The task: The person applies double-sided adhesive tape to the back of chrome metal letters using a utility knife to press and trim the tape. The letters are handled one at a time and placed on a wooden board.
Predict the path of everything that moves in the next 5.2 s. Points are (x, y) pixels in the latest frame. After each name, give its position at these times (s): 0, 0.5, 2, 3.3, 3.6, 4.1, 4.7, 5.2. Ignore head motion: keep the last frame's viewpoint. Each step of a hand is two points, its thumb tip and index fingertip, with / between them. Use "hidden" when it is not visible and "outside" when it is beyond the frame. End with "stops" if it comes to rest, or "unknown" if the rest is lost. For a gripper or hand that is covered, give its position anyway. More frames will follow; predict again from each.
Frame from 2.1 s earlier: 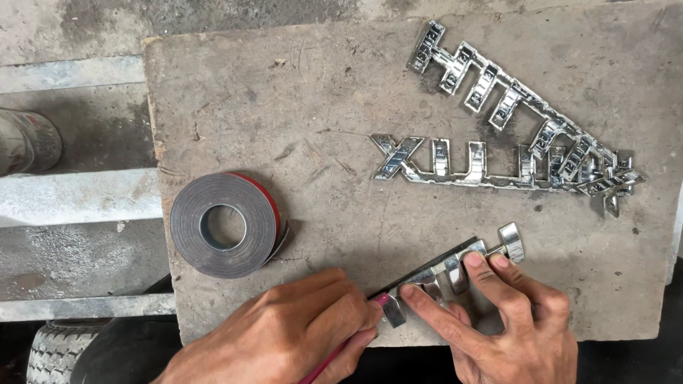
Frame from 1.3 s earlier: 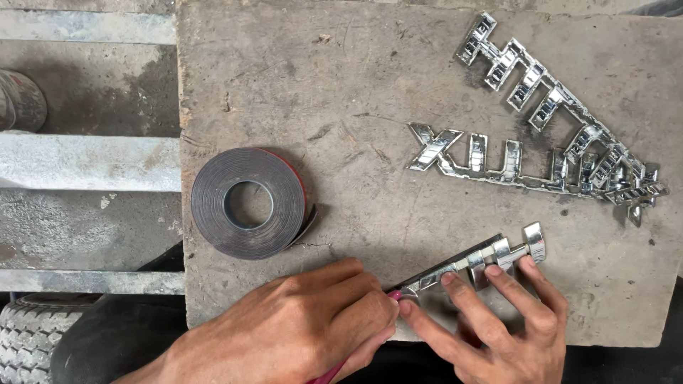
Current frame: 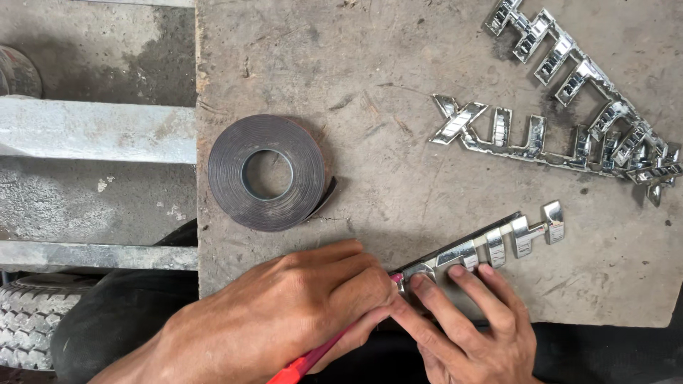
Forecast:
pink utility knife: (323, 349) (315, 355) (355, 299) (343, 307) (337, 310) (332, 311) (261, 371) (264, 372)
left hand: (385, 326)/(373, 304) (358, 336)/(363, 308) (334, 353)/(336, 330) (316, 358)/(315, 339) (312, 364)/(308, 347) (297, 365)/(305, 346) (307, 353)/(308, 341) (309, 351)/(304, 340)
right hand: (416, 326)/(394, 302) (415, 318)/(395, 302) (402, 324)/(398, 298) (380, 315)/(374, 306) (381, 317)/(377, 306) (382, 315)/(375, 305) (371, 320)/(367, 310) (365, 320)/(362, 309)

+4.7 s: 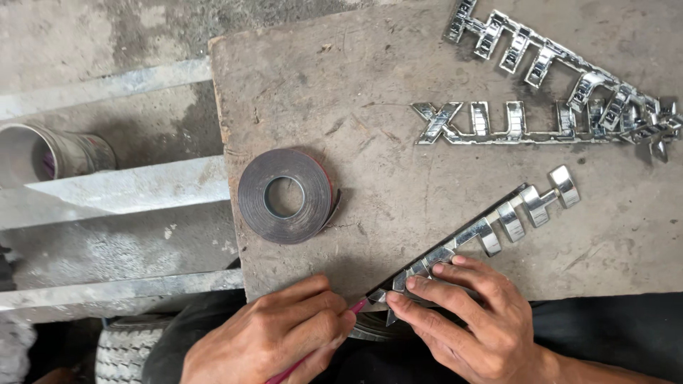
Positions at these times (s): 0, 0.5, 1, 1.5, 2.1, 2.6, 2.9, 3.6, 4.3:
pink utility knife: (304, 361) (308, 363) (315, 361) (310, 362) (318, 367) (351, 357) (350, 365) (373, 337) (396, 291)
chrome HILUX emblem: (473, 235) (473, 235) (474, 235) (474, 236) (476, 234) (479, 231) (482, 234) (484, 230) (483, 223)
thin strip of excess tape: (448, 238) (448, 238) (448, 238) (448, 238) (448, 238) (451, 242) (450, 251) (452, 246) (467, 232)
left hand: (343, 344)/(341, 332) (345, 343)/(338, 332) (354, 337)/(343, 332) (339, 340)/(337, 329) (338, 322)/(346, 296) (362, 328)/(370, 302) (372, 333)/(375, 312) (382, 335)/(395, 306) (403, 296)/(409, 264)
right hand: (403, 313)/(394, 303) (396, 313)/(391, 302) (400, 313)/(392, 303) (400, 311)/(392, 301) (393, 327)/(401, 303) (396, 326)/(412, 313) (403, 341)/(420, 326) (413, 325)/(418, 318) (400, 322)/(415, 312)

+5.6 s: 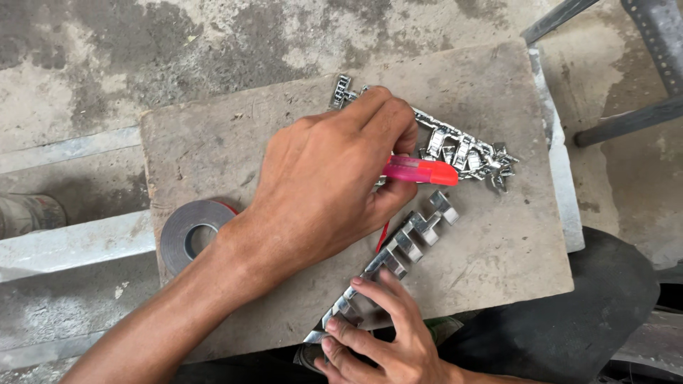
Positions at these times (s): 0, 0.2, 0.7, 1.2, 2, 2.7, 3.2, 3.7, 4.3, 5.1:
pink utility knife: (403, 169) (417, 169) (409, 190) (458, 117) (522, 208) (425, 306) (263, 293) outside (94, 298) (201, 308)
chrome HILUX emblem: (382, 265) (384, 261) (372, 264) (379, 257) (359, 327) (359, 273) (359, 273) (359, 273) (397, 261) (378, 259)
thin strip of excess tape: (382, 237) (382, 241) (393, 221) (404, 199) (452, 233) (496, 263) (515, 274) (536, 285) hidden hidden
left hand: (403, 172)/(400, 143) (418, 171)/(412, 140) (409, 191)/(408, 158) (461, 100)/(453, 59) (552, 192)/(556, 178) (426, 319)/(436, 296) (291, 271)/(290, 273) outside/(159, 267) (25, 306)/(207, 283) (260, 300)/(269, 282)
right hand: (327, 356)/(332, 345) (335, 360)/(330, 344) (364, 311)/(372, 268) (365, 312)/(371, 268) (381, 311)/(397, 295) (596, 337)/(560, 285) (600, 311)/(575, 337) (494, 256)/(477, 254) (390, 354)/(362, 338) (411, 270)/(412, 251)

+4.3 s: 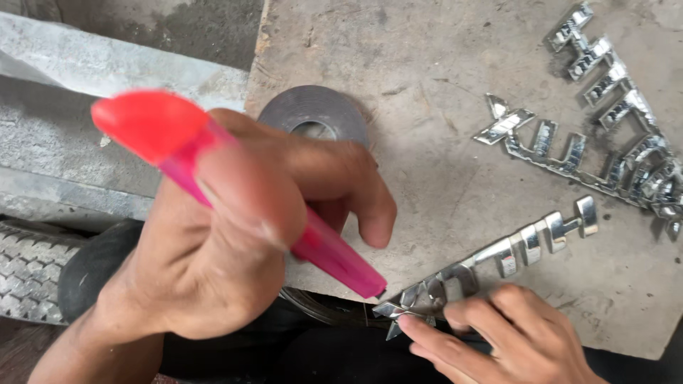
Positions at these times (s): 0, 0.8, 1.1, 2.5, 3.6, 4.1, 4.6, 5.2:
pink utility knife: (256, 203) (307, 242) (386, 277) hidden (326, 277) (331, 230) (307, 267) (317, 289)
chrome HILUX emblem: (486, 261) (477, 254) (477, 254) (477, 254) (477, 254) (495, 223) (492, 230) (490, 238)
right hand: (433, 346)/(415, 322) (521, 286)/(540, 269) (499, 295)/(522, 273) (658, 370)/(677, 367) (398, 332)/(424, 314) (381, 290)/(400, 271) (391, 292)/(395, 268) (386, 303)/(391, 284)

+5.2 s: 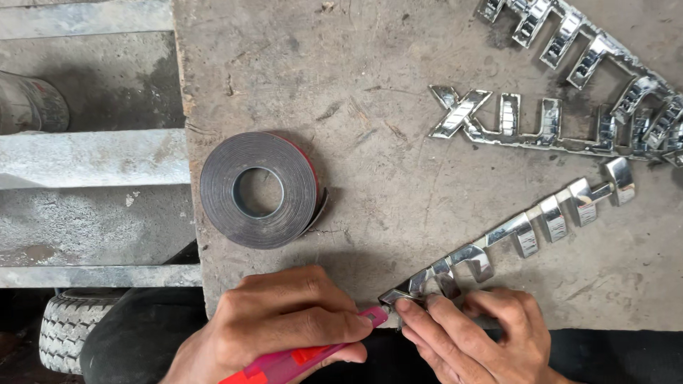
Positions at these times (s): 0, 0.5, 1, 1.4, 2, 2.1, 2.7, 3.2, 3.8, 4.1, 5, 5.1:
pink utility knife: (304, 354) (326, 343) (363, 312) (360, 306) (351, 303) (343, 306) (223, 354) (303, 338) (392, 378) (397, 382) (378, 353) (378, 365)
chrome HILUX emblem: (507, 235) (512, 237) (515, 239) (517, 240) (520, 241) (519, 240) (507, 229) (501, 224) (495, 234) (503, 233) (490, 225) (497, 232)
left hand: (370, 354)/(371, 328) (366, 348)/(367, 320) (352, 349)/(365, 320) (349, 337)/(361, 314) (343, 336)/(344, 314) (343, 337)/(344, 315) outside/(304, 355) (312, 346)/(331, 340) (374, 331)/(365, 311) (364, 343)/(372, 310) (375, 314)/(368, 315) (379, 320)/(370, 318)
right hand: (407, 328)/(406, 308) (403, 325)/(402, 305) (403, 324)/(408, 314) (399, 322)/(424, 312) (405, 328)/(407, 317) (406, 329)/(404, 316) (409, 322)/(411, 305) (406, 324)/(404, 311) (399, 331)/(405, 316) (396, 340)/(407, 320) (413, 333)/(401, 323) (407, 330)/(403, 321)

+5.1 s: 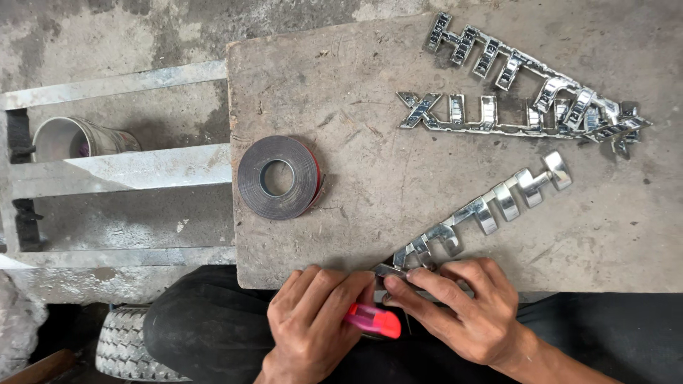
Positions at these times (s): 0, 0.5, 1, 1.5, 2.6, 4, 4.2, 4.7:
pink utility knife: (367, 318) outside (268, 347) (357, 326) (337, 289) (349, 297) (348, 301) (340, 296)
chrome HILUX emblem: (470, 213) (469, 215) (470, 209) (498, 194) (494, 202) stops
left hand: (370, 284)/(360, 277) outside/(294, 345) (260, 379)/(275, 344) (358, 347)/(374, 308) (371, 313)/(378, 284) (370, 304)/(383, 276) (371, 304)/(383, 280) (364, 303)/(378, 279)
right hand: (398, 300)/(390, 284) (399, 289)/(388, 276) (402, 297)/(397, 275) (435, 299)/(431, 281) (409, 311)/(420, 285) stops

